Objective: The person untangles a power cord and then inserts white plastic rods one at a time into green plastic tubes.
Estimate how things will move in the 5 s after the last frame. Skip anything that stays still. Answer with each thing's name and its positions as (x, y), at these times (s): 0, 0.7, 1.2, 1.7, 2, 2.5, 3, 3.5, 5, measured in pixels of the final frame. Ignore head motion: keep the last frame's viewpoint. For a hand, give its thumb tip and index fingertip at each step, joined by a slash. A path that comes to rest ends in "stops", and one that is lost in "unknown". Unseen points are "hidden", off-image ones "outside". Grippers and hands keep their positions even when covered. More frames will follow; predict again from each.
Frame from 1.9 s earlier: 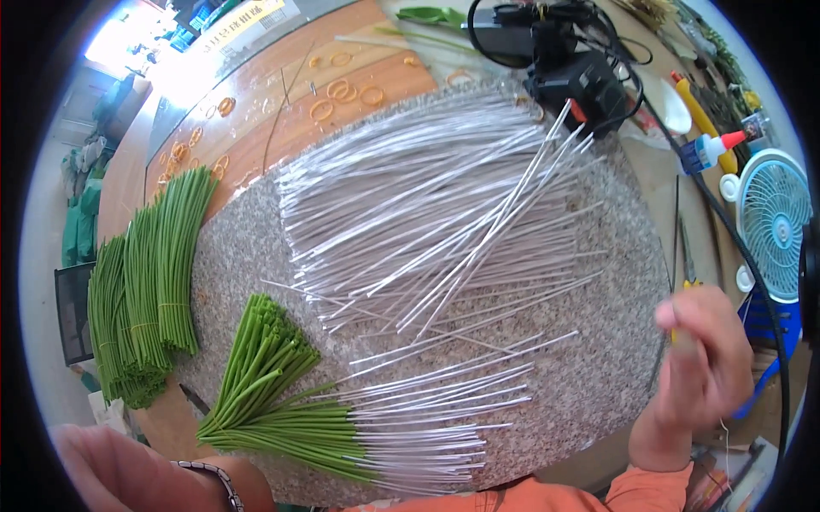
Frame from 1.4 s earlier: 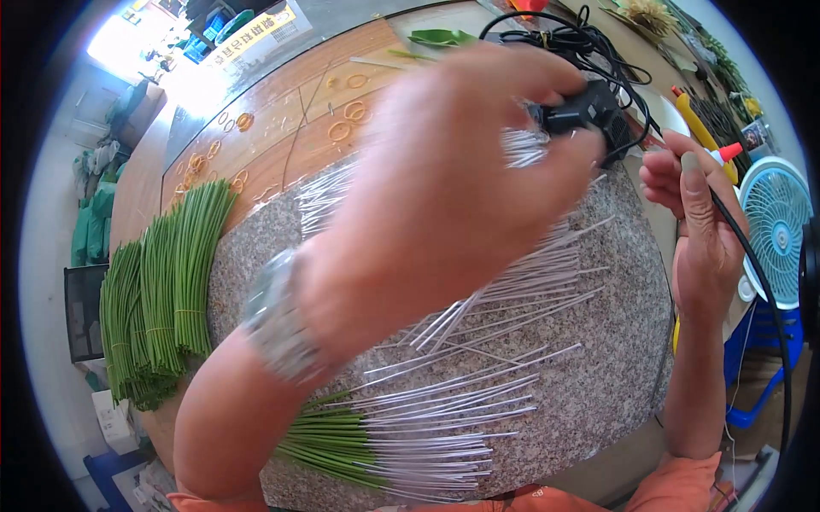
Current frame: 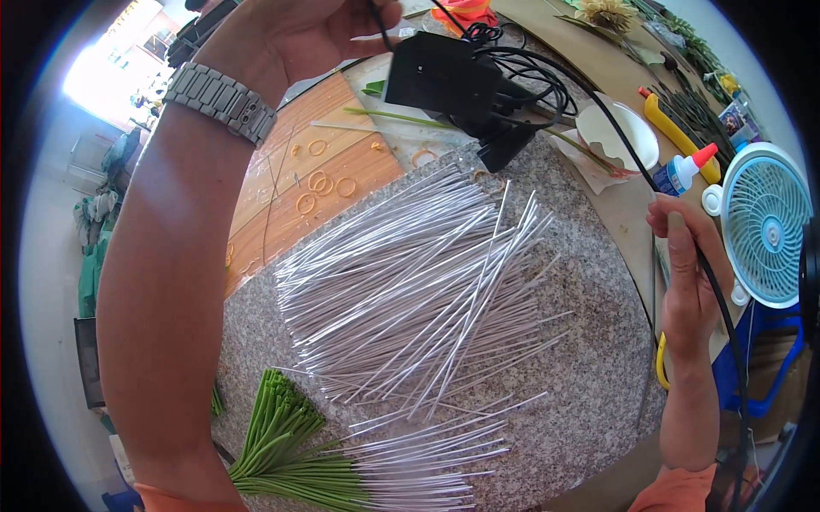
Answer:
black power cord: (525, 70) (535, 138) (555, 137) (600, 133) (592, 120) (629, 186) (663, 353) (600, 390) (545, 422)
black box device with vent: (442, 77) (457, 132) (473, 145) (481, 147) (478, 149) (516, 177) stops
left hand: outside (419, 40)/(441, 57) (414, 62)/(443, 76) (454, 108)/(440, 98) (470, 115)/(444, 87) (616, 143)/(586, 83) (666, 333)/(676, 305) (521, 393)/(543, 352) (374, 486)/(344, 455)

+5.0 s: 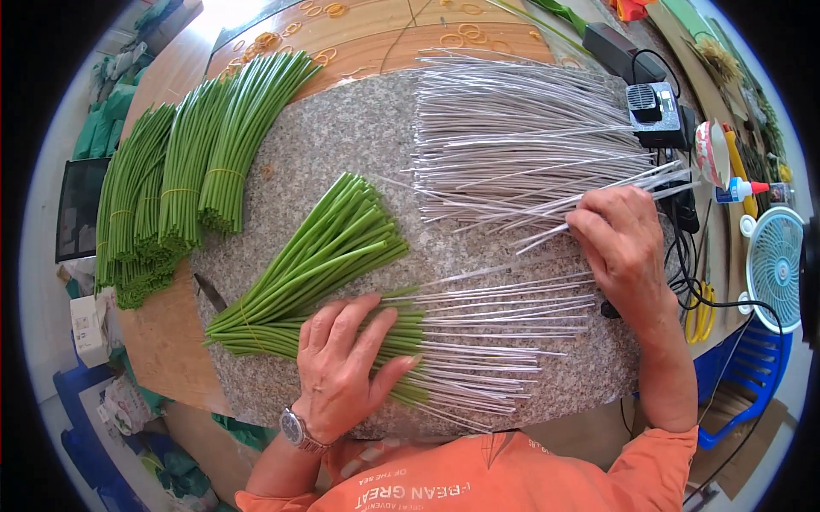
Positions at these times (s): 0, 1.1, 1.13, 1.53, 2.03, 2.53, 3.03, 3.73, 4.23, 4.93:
small bunch of white rods: (602, 215) (512, 293) (511, 293) (507, 293) (516, 300) (516, 302) (519, 298) (513, 307) (513, 292) (518, 292)
right hand: (582, 232)/(577, 220) (467, 305)/(469, 302) (467, 306)/(469, 302) (468, 304)/(463, 298) (497, 315)/(480, 287) (495, 310)/(488, 296) (498, 310)/(495, 302) (491, 316)/(482, 304) (483, 299)/(473, 278) (487, 306)/(470, 279)

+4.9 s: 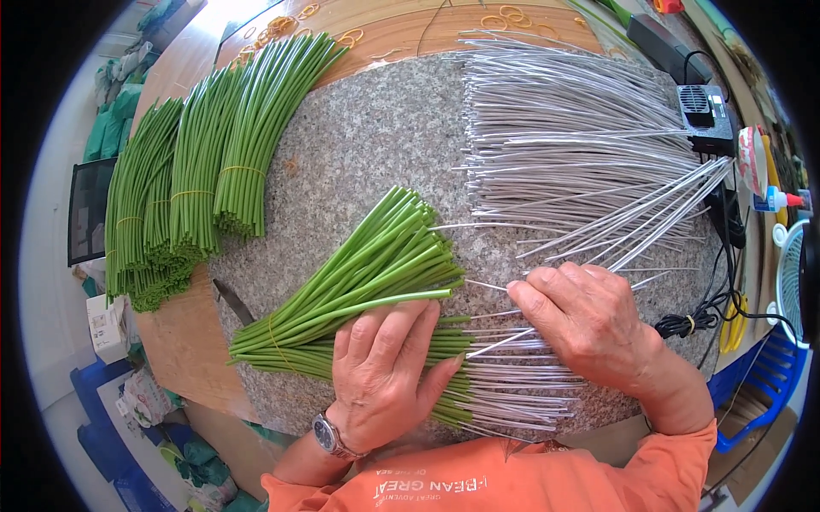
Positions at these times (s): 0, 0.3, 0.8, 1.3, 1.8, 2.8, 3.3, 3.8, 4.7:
small bunch of white rods: (570, 305) (563, 310) (532, 341) (595, 301) (587, 306) (566, 350) (568, 355) (563, 350) (563, 350)
small bunch of white rods: hidden hidden hidden hidden hidden hidden hidden (628, 219) (645, 191)
right hand: (535, 316)/(520, 289) (530, 323)/(520, 301) (493, 376)/(482, 362) (554, 318)/(540, 282) (546, 327)/(533, 294) (493, 352)/(466, 331) (501, 347)/(477, 330) (588, 265)/(577, 249) (616, 215)/(609, 200)

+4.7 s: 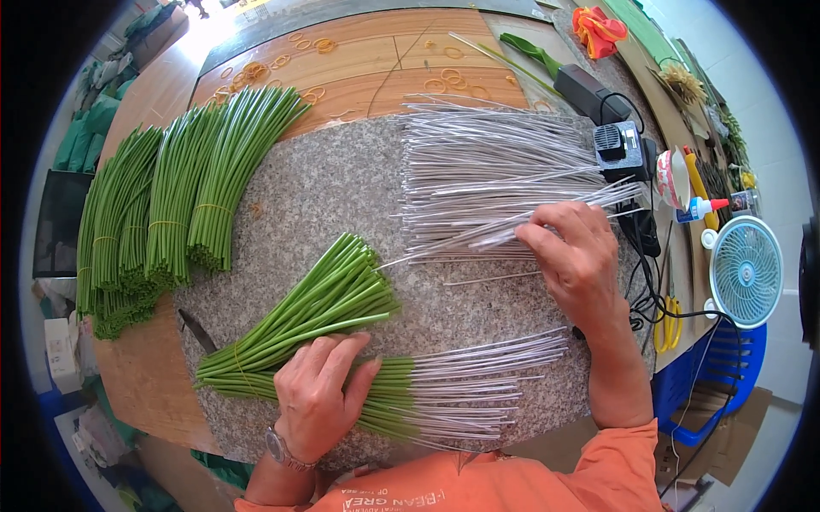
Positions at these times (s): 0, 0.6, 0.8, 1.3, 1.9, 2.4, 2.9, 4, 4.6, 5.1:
small bunch of white rods: (557, 224) (523, 288) (516, 297) (514, 300) (507, 300) (496, 316) (491, 330) (466, 349) (508, 306) (505, 310)
left hand: (368, 364)/(362, 339) (371, 371)/(370, 340) (374, 374)/(370, 343) (377, 377)/(370, 340) (380, 376)/(374, 343) (377, 376)/(380, 341) (375, 362)/(380, 344) (380, 374)/(379, 365) (377, 376)/(373, 349) (378, 377)/(372, 345)
right hand: (534, 247)/(525, 235) (481, 317)/(473, 303) (480, 323)/(471, 307) (473, 326)/(463, 308) (468, 331)/(452, 309) (462, 348)/(447, 329) (461, 350)/(445, 336) (442, 371)/(431, 354) (469, 318)/(457, 302) (467, 327)/(465, 315)

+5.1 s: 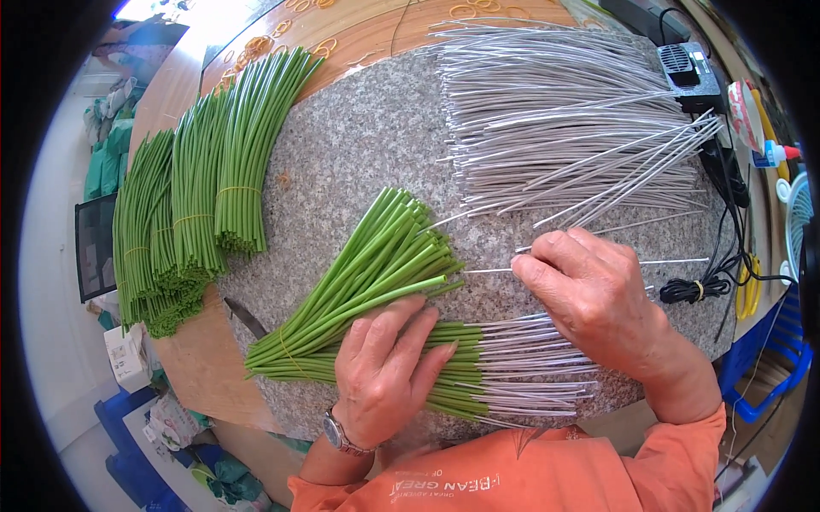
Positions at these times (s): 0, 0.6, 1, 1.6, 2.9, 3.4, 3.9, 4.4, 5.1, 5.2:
small bunch of white rods: (583, 266) (582, 273) (584, 277) (581, 310) (538, 313) (538, 313) hidden hidden hidden hidden
white plastic rod: (615, 229) (615, 229) (615, 229) (615, 229) (586, 250) (589, 254) (576, 282) (557, 303) hidden hidden
small bunch of white rods: hidden hidden hidden hidden (632, 173) (632, 173) (632, 173) (638, 179) (584, 239) (592, 240)
left hand: (439, 348)/(430, 313) (440, 349)/(429, 307) (441, 349)/(433, 305) (440, 352)/(438, 330) (446, 350)/(431, 308) (447, 351)/(430, 308) (444, 352)/(431, 312) (447, 356)/(436, 323) (450, 356)/(440, 318) (450, 356)/(441, 317)
right hand: (539, 287)/(536, 274) (539, 296)/(537, 287) (537, 300)/(536, 290) (498, 349)/(497, 336) (581, 265)/(574, 252) (574, 272)/(570, 262) (519, 321)/(513, 309) (617, 219)/(602, 205) (559, 274)/(551, 257) (565, 271)/(557, 251)

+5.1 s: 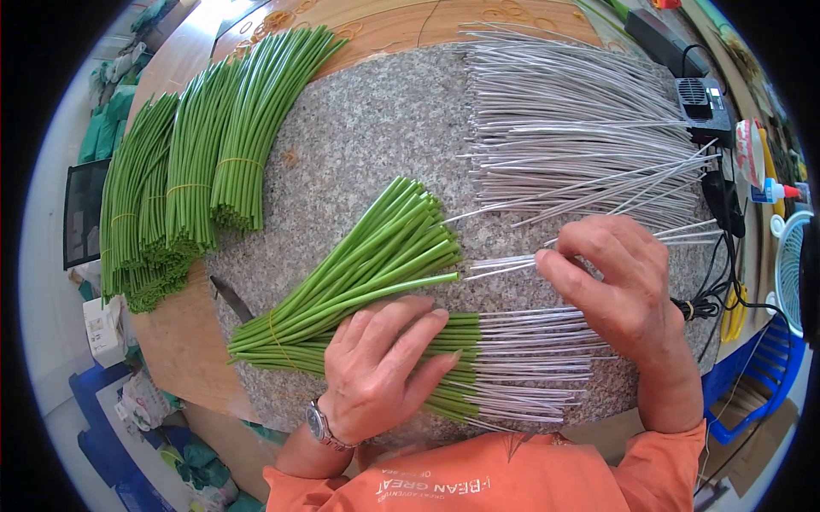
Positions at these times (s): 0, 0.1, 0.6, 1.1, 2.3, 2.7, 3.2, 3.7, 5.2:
small bunch of white rods: (592, 251) (598, 253) (584, 264) (577, 260) (570, 267) (570, 271) (569, 267) (564, 289) (575, 263)
left hand: (443, 355)/(439, 316) (443, 356)/(439, 315) (445, 353)/(433, 303) (445, 354)/(432, 304) (443, 356)/(424, 300) (444, 356)/(426, 294) (447, 361)/(434, 302) (451, 363)/(438, 306) (437, 360)/(419, 301)
right hand: (562, 283)/(558, 265) (568, 280)/(562, 260) (550, 283)/(552, 274) (551, 282)/(548, 263) (546, 301)/(545, 280) (548, 307)/(543, 287) (550, 294)/(548, 279) (542, 309)/(534, 292) (553, 273)/(541, 261)

